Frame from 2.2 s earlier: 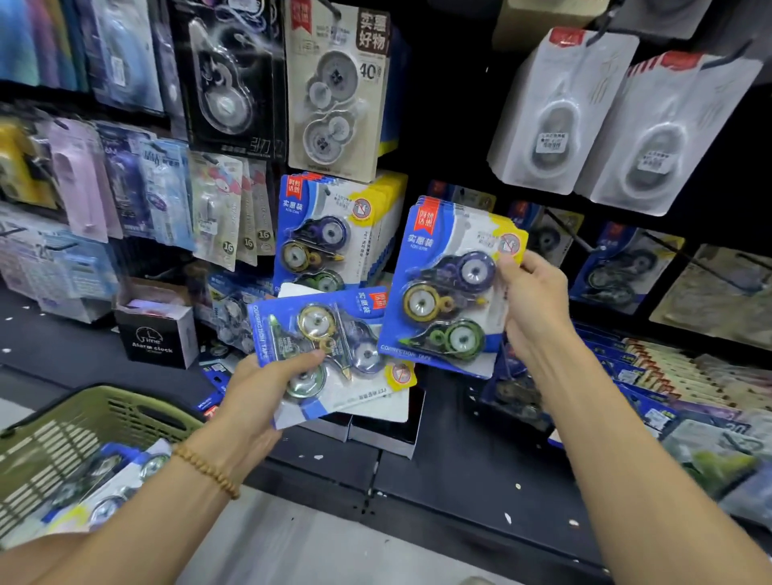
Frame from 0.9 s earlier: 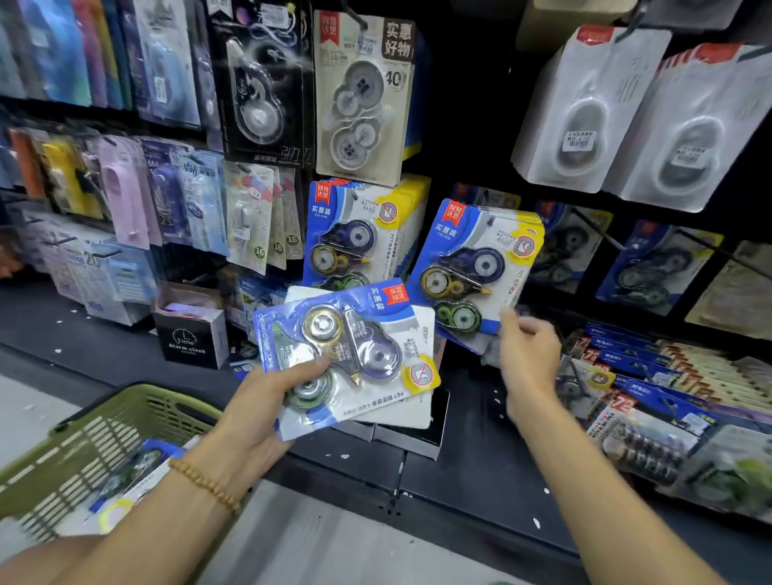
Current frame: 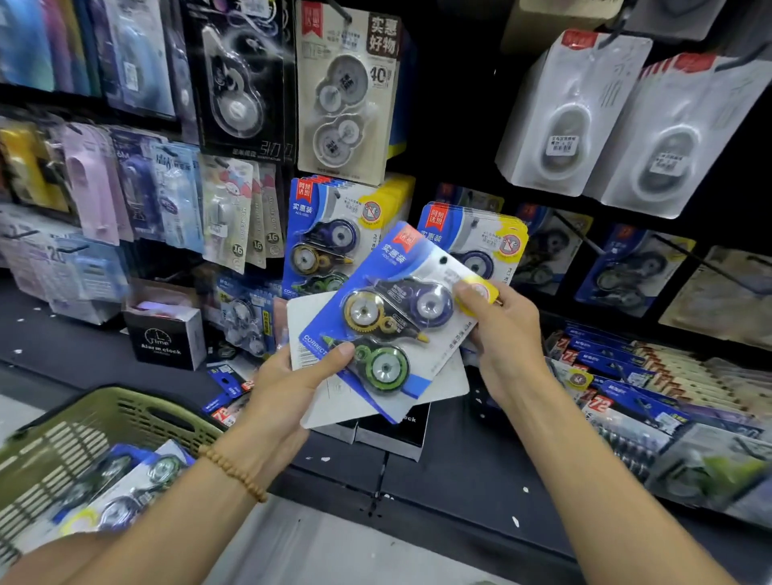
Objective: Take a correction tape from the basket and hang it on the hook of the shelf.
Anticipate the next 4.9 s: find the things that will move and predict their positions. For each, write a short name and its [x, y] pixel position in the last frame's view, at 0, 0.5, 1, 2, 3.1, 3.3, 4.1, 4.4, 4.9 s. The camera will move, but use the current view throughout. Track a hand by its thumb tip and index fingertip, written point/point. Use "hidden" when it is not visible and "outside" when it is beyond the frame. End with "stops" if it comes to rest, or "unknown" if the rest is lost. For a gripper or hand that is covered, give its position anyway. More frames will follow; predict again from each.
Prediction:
blue correction tape three-pack: [396, 320] [460, 277] [460, 283] [469, 234] [469, 234] [469, 234] hidden hidden hidden
blue correction tape three-pack: [338, 392] [357, 360] [330, 364] [374, 358] [414, 349] [433, 327] [456, 288] [457, 261] [455, 265]
left hand: [351, 351]/[345, 338] [333, 353]/[328, 338] [301, 360]/[294, 344] [341, 355]/[344, 338] [413, 363]/[418, 357] [396, 358]/[402, 361] [361, 403]/[365, 401] [361, 398]/[366, 395] [314, 431]/[318, 426]
right hand: [456, 288]/[456, 287] [501, 234]/[497, 238] [500, 241]/[497, 245] [456, 272]/[439, 289] [448, 330]/[445, 322] [469, 298]/[471, 298] [487, 250]/[487, 261] [481, 248]/[479, 263] [451, 351]/[444, 357]

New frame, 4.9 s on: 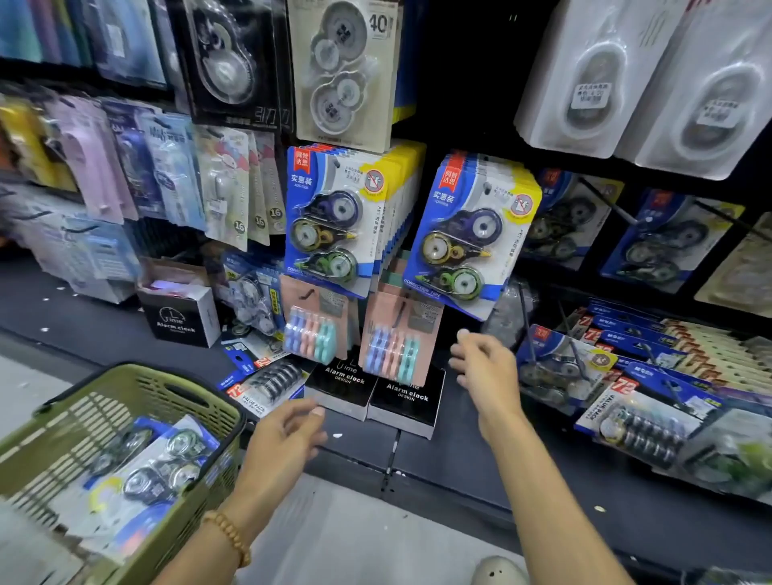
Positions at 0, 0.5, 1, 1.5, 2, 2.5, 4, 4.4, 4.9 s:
blue correction tape three-pack: [151, 482] [151, 482] [153, 492] [161, 483] [151, 485] [150, 482] [92, 448] [75, 442] [62, 409]
blue correction tape three-pack: [121, 449] [121, 449] [121, 449] [121, 449] [121, 449] [121, 449] [97, 510] [74, 502] [47, 479]
blue correction tape three-pack: hidden hidden hidden hidden hidden hidden [57, 580] [109, 531] [62, 519]
left hand: [318, 411]/[323, 406] [123, 500]/[122, 498] [109, 518]/[98, 525] [129, 498]/[106, 514] [99, 490]/[98, 498] [103, 502]/[103, 502] outside outside/[8, 498] [48, 469]/[40, 452]
right hand: [462, 331]/[455, 337] [231, 408]/[226, 424] [158, 477]/[166, 446] [140, 486]/[157, 434] [137, 472]/[176, 426] [153, 459]/[178, 432] [138, 421]/[149, 413] [120, 417]/[140, 417] [122, 389]/[146, 390]

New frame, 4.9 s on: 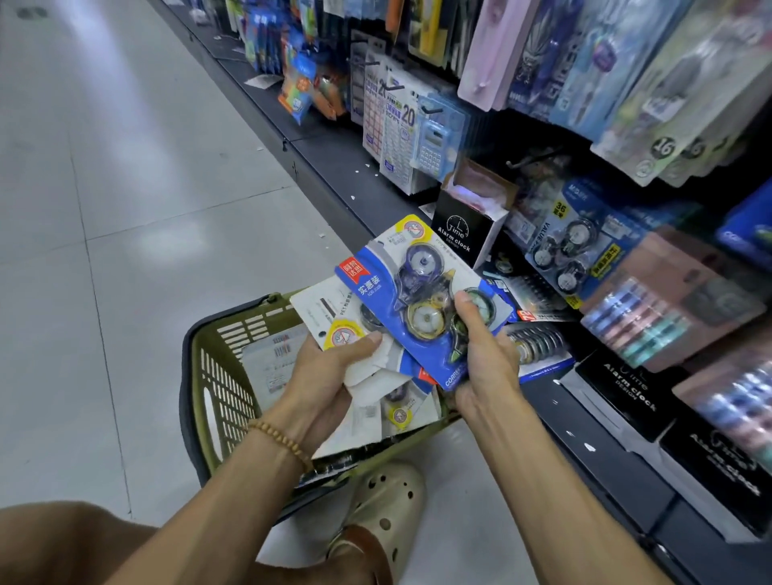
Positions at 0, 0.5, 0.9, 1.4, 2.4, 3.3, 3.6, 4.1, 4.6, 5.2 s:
blue correction tape three-pack: [425, 299] [641, 340] outside hidden hidden hidden hidden hidden hidden hidden
blue correction tape three-pack: [368, 344] [474, 334] [726, 411] outside outside outside outside hidden hidden hidden
blue correction tape three-pack: [374, 388] [451, 417] [672, 527] outside outside outside outside outside outside outside
blue correction tape three-pack: [320, 308] [393, 290] [583, 309] outside outside outside outside outside outside outside
left hand: [382, 341]/[368, 317] [460, 345]/[442, 313] [664, 412]/[640, 364] outside outside outside outside outside outside outside
right hand: [450, 296]/[457, 303] [652, 323]/[653, 316] outside unknown

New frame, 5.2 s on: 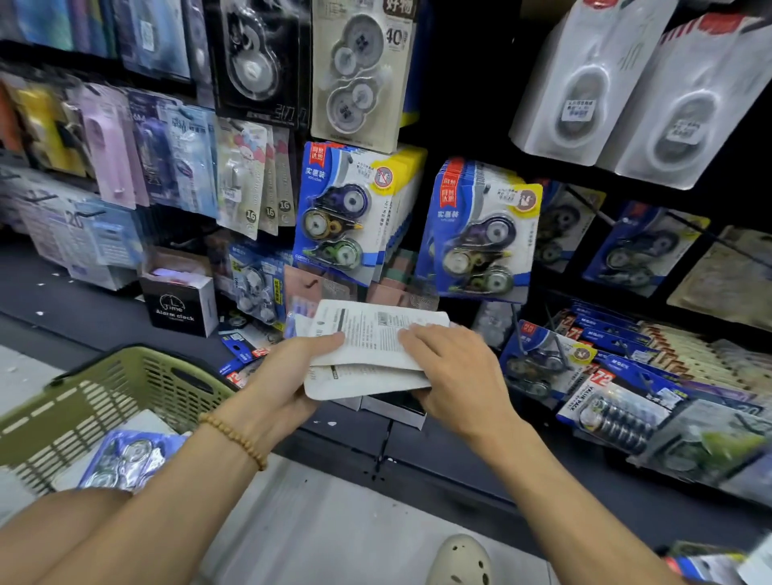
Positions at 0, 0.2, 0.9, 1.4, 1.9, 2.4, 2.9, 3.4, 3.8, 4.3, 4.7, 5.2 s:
blue correction tape three-pack: [362, 381] [398, 317] [454, 280] [476, 251] [478, 249] [475, 227] [481, 223] [481, 223] hidden hidden hidden hidden
blue correction tape three-pack: [374, 334] [402, 393] [362, 338] [355, 335] [355, 335] [371, 329] [397, 348] [474, 239] [476, 238] [474, 225] stops
left hand: [345, 339]/[355, 328] [328, 291]/[339, 321] [370, 344]/[366, 328] [359, 340]/[351, 321] [359, 340]/[355, 324] [368, 337]/[366, 330] [385, 352]/[387, 335] [353, 350]/[353, 346] [354, 349]/[353, 344] [360, 371]/[358, 365] [288, 410]/[284, 408] [21, 512]/[27, 514]
right hand: [417, 389]/[407, 339] [408, 357]/[414, 352] [464, 283]/[482, 275] [497, 247]/[503, 242] [503, 246]/[507, 248] [491, 237]/[496, 256] [410, 330]/[416, 320] [497, 220]/[495, 225] [495, 223]/[494, 236] [502, 267]/[501, 275] [396, 336]/[391, 337] [136, 407]/[134, 417]

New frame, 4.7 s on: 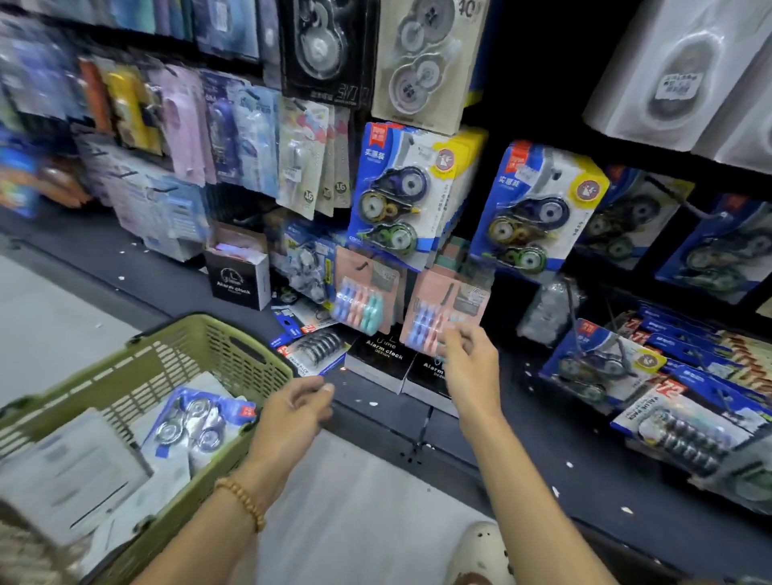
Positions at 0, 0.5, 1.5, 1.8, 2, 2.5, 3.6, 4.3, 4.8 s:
blue correction tape three-pack: [197, 428] [197, 428] [190, 427] [186, 409] [184, 379] [196, 407] [421, 306] [545, 229] [544, 219]
blue correction tape three-pack: [72, 474] [72, 474] [94, 475] [105, 462] [98, 452] [139, 447] [375, 378] [409, 349] [423, 350]
left hand: [337, 387]/[332, 385] [108, 449]/[112, 451] [74, 466]/[35, 465] [95, 452]/[67, 445] [81, 428]/[64, 424] [149, 390]/[145, 386] [360, 310]/[357, 316] [395, 300]/[392, 300] [400, 303]/[399, 300]
right hand: [446, 325]/[441, 325] [200, 370]/[199, 378] [180, 419]/[194, 403] [190, 396]/[197, 385] [194, 364]/[204, 360] [194, 383]/[184, 366] [465, 284]/[466, 282] [559, 215]/[560, 210] [559, 219]/[553, 229]

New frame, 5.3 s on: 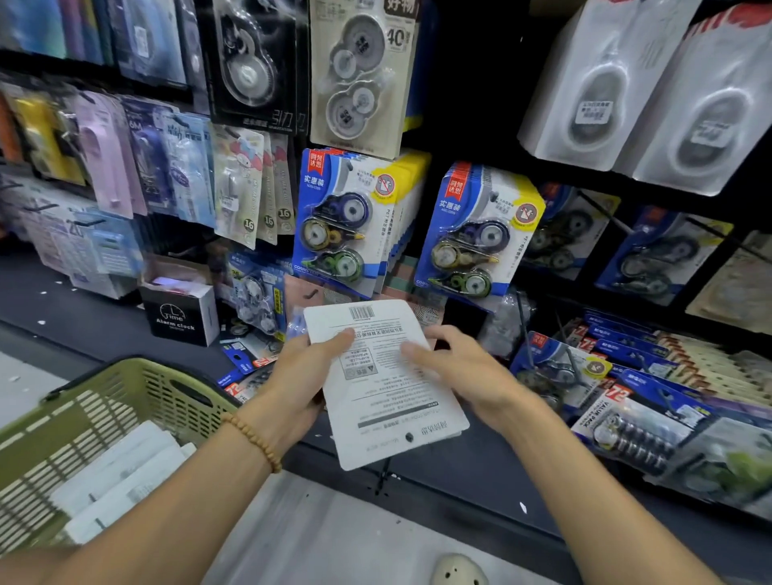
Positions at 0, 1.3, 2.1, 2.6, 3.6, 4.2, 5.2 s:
blue correction tape three-pack: hidden [310, 323] [367, 338] [365, 341] [474, 260] [480, 245] [411, 282]
blue correction tape three-pack: [384, 381] [391, 345] [482, 262] [483, 239] hidden hidden hidden
left hand: [351, 339]/[357, 331] [371, 348]/[364, 326] [360, 338]/[357, 329] [354, 338]/[356, 330] [366, 368]/[371, 366] [354, 367]/[358, 364] [61, 522]/[74, 518]
right hand: [400, 348]/[414, 338] [402, 335]/[429, 315] [503, 247]/[521, 247] [510, 263]/[526, 270] [495, 228]/[501, 234] [495, 232]/[503, 250] [206, 397]/[203, 409]

